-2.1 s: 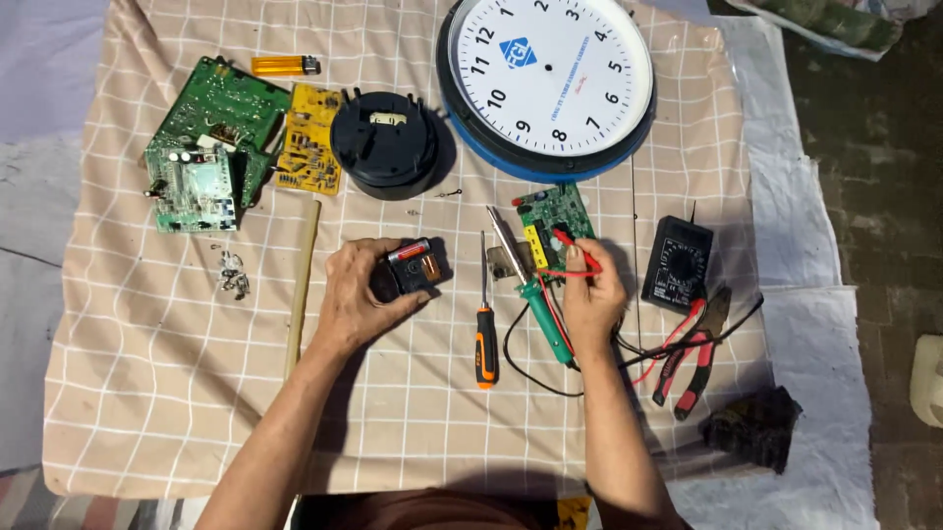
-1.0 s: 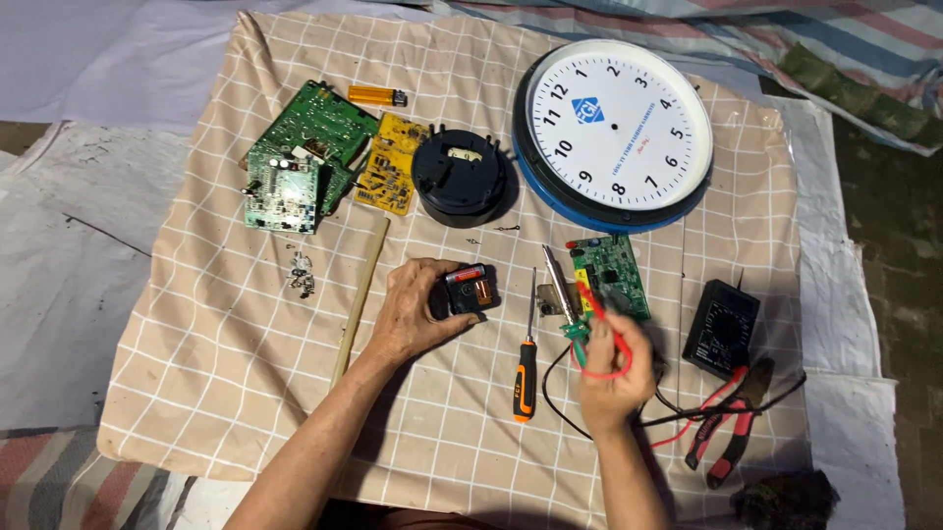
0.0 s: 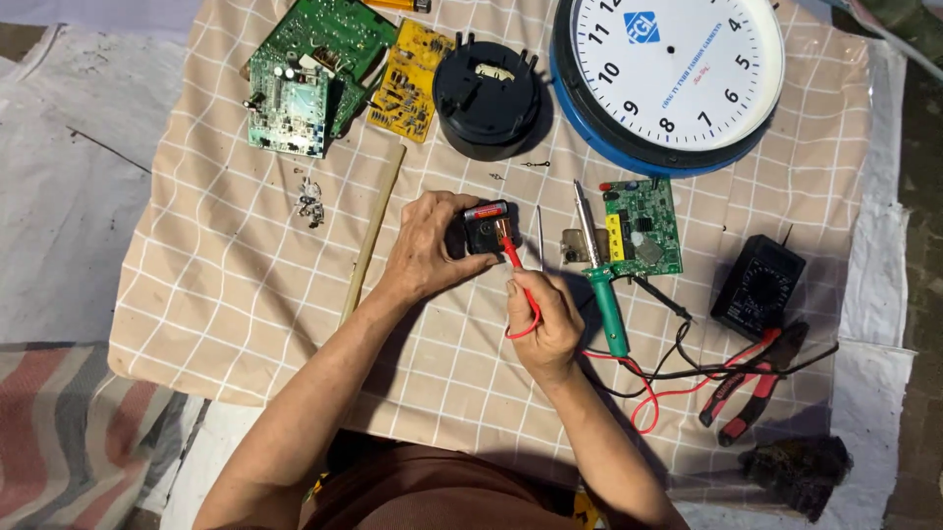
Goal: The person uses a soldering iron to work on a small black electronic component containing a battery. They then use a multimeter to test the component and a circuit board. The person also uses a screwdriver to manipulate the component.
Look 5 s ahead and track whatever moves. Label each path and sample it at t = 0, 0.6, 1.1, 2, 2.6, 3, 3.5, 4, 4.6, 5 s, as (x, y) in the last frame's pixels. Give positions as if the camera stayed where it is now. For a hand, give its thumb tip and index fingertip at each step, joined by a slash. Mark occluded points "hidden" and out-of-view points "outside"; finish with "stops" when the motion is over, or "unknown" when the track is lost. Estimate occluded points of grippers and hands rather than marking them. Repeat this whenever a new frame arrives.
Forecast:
red multimeter probe: (513, 256) (502, 259) (496, 257) (495, 259) (500, 259) (499, 259) (508, 260) (652, 226) (643, 225) (643, 224)
right hand: (515, 281)/(517, 276) (502, 279)/(501, 274) (497, 279)/(497, 269) (495, 281)/(494, 273) (500, 279)/(500, 270) (502, 277)/(501, 269) (511, 279)/(510, 274) (670, 232)/(664, 227) (655, 225)/(657, 221) (656, 225)/(655, 222)

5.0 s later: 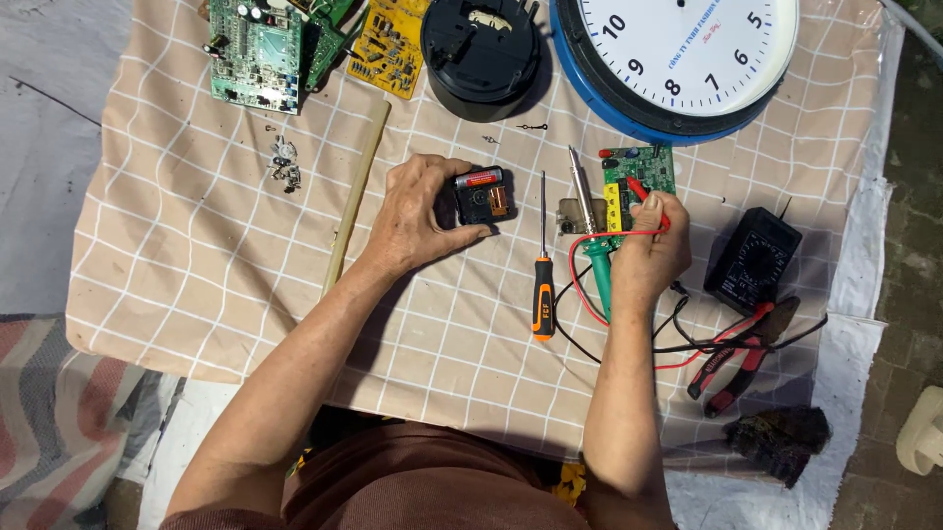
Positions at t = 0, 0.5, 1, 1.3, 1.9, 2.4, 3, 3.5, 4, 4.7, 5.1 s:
red multimeter probe: (642, 194) (629, 191) (494, 221) (489, 219) (486, 220) (491, 222) (498, 219) (496, 219) (497, 218) (503, 222) (683, 207)
right hand: (657, 196)/(655, 193) (635, 216)/(638, 202) (497, 250)/(497, 238) (491, 249)/(494, 233) (489, 249)/(490, 232) (495, 251)/(496, 239) (501, 245)/(502, 233) (500, 244)/(501, 232) (498, 244)/(500, 231) (512, 246)/(514, 237) (715, 217)/(695, 220)

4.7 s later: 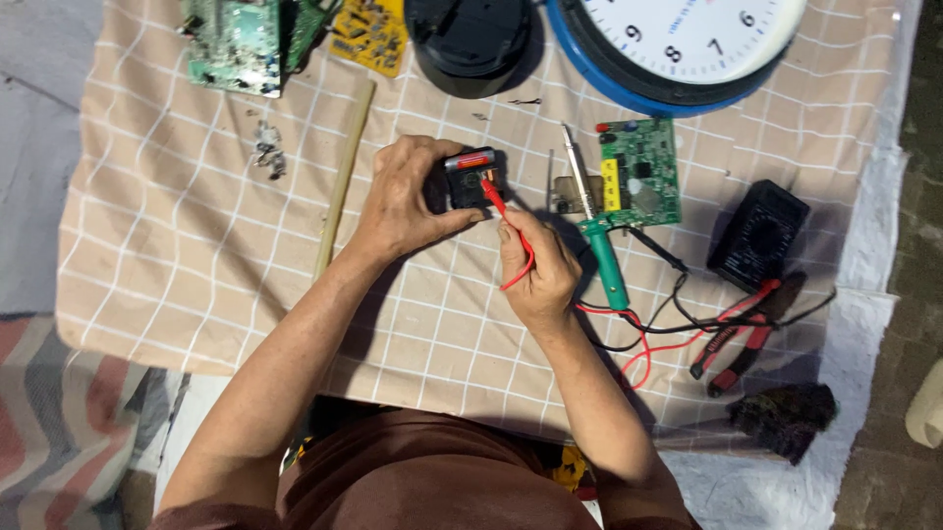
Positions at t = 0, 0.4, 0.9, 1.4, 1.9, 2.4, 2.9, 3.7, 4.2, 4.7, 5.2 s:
red multimeter probe: (495, 200) (688, 177) (666, 170) (658, 170) (572, 197) (484, 210) (484, 208) (484, 208) (689, 172) (662, 171) (651, 169)
right hand: (506, 225)/(507, 216) (718, 188)/(697, 192) (683, 168)/(679, 170) (676, 169)/(675, 170) (598, 220)/(583, 216) (499, 233)/(499, 225) (496, 229)/(496, 221) (493, 227)/(492, 221) (706, 190)/(694, 187) (678, 168)/(671, 169) (666, 170)/(663, 171)

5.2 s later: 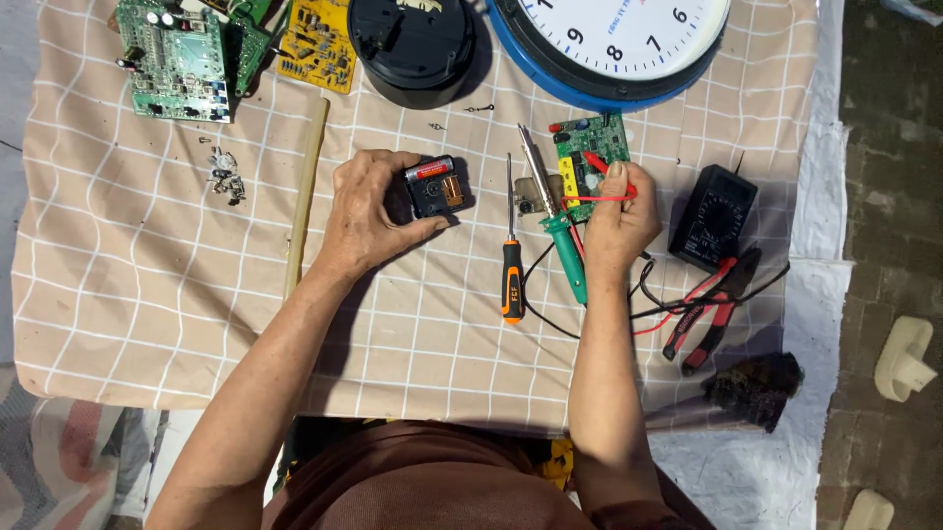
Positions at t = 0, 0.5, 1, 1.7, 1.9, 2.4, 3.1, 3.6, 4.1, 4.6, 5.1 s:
red multimeter probe: (603, 166) (652, 167) (643, 172) stops
green soldering iron: (558, 227) (558, 227) (558, 229) (559, 240) (553, 241) (637, 345) (714, 348) (714, 204) (727, 169) (702, 166) (684, 146)
left hand: (448, 227)/(419, 159) (443, 229)/(419, 158) (446, 231)/(421, 161) (445, 233)/(420, 163) (441, 233)/(418, 164) (440, 231)/(415, 163) (432, 229)/(413, 165) (438, 233)/(414, 161) (440, 237)/(423, 161) (448, 219)/(438, 140) (444, 222)/(438, 150)
right hand: (619, 165)/(617, 166) (673, 195)/(678, 172) (562, 290)/(586, 274) (570, 296)/(599, 274) (572, 277)/(584, 265) (691, 310)/(720, 322) (799, 376)/(768, 362) (773, 205)/(755, 211) (758, 161)/(767, 170) (766, 137)/(750, 153) (740, 115)/(733, 130)

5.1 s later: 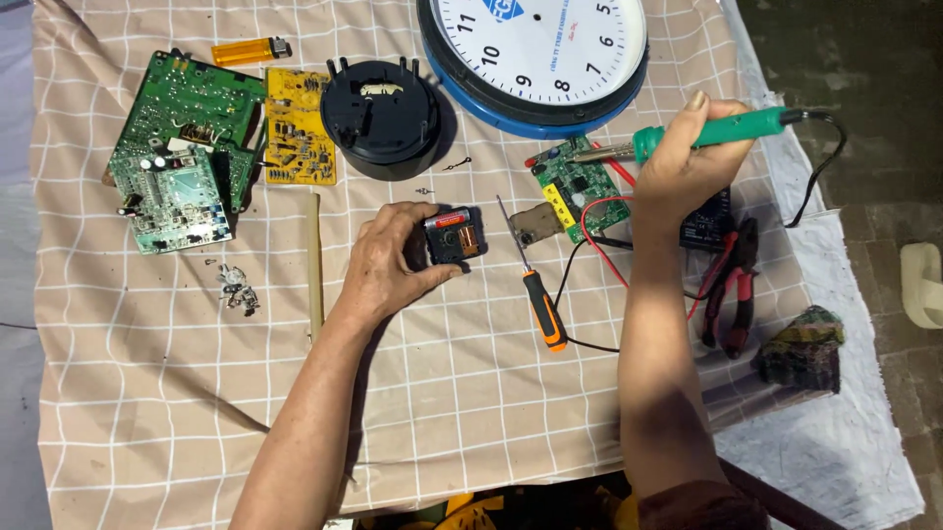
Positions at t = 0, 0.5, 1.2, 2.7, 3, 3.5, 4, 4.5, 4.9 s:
green soldering iron: (663, 141) (652, 145) (653, 142) (524, 219) (524, 218) (578, 200) (659, 142) (638, 144) (639, 142)
right hand: (704, 102)/(702, 116) (683, 104)/(685, 119) (685, 102)/(688, 114) (526, 183)/(535, 191) (523, 180)/(534, 191) (592, 167)/(600, 185) (683, 101)/(686, 115) (655, 103)/(657, 119) (663, 101)/(667, 111)

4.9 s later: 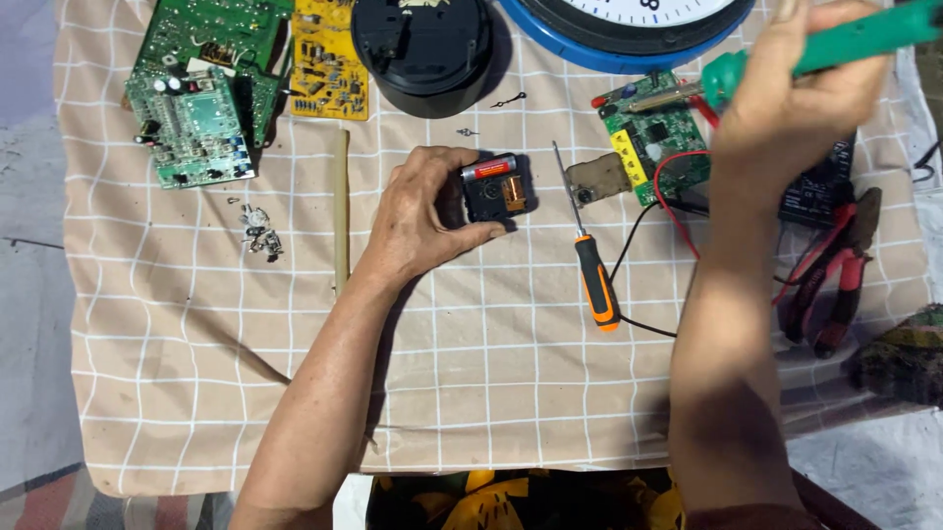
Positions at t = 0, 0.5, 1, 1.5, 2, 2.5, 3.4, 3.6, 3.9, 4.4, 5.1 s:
green soldering iron: (751, 69) (643, 126) (606, 136) (604, 135) (604, 133) (604, 133) outside (916, 152) (838, 198) (779, 185) (775, 203)
small black clock movement with battery: (495, 187) (493, 188) (494, 188) (493, 187) (493, 188) (494, 189) (495, 188) (492, 186) (482, 171) (473, 166) (486, 180)
left hand: (500, 234)/(475, 156) (501, 234)/(478, 157) (502, 236)/(477, 154) (500, 235)/(475, 155) (499, 235)/(476, 156) (501, 236)/(476, 158) (501, 228)/(480, 155) (504, 228)/(472, 152) (496, 212)/(458, 140) (492, 207)/(449, 139) (501, 223)/(466, 147)
right hand: (801, 6)/(803, 22) (666, 65)/(674, 93) (615, 81)/(625, 99) (613, 79)/(625, 99) (611, 80)/(624, 94) (610, 78)/(624, 93) outside outside (881, 212)/(853, 212) (821, 210)/(797, 204) (776, 282)/(755, 271)

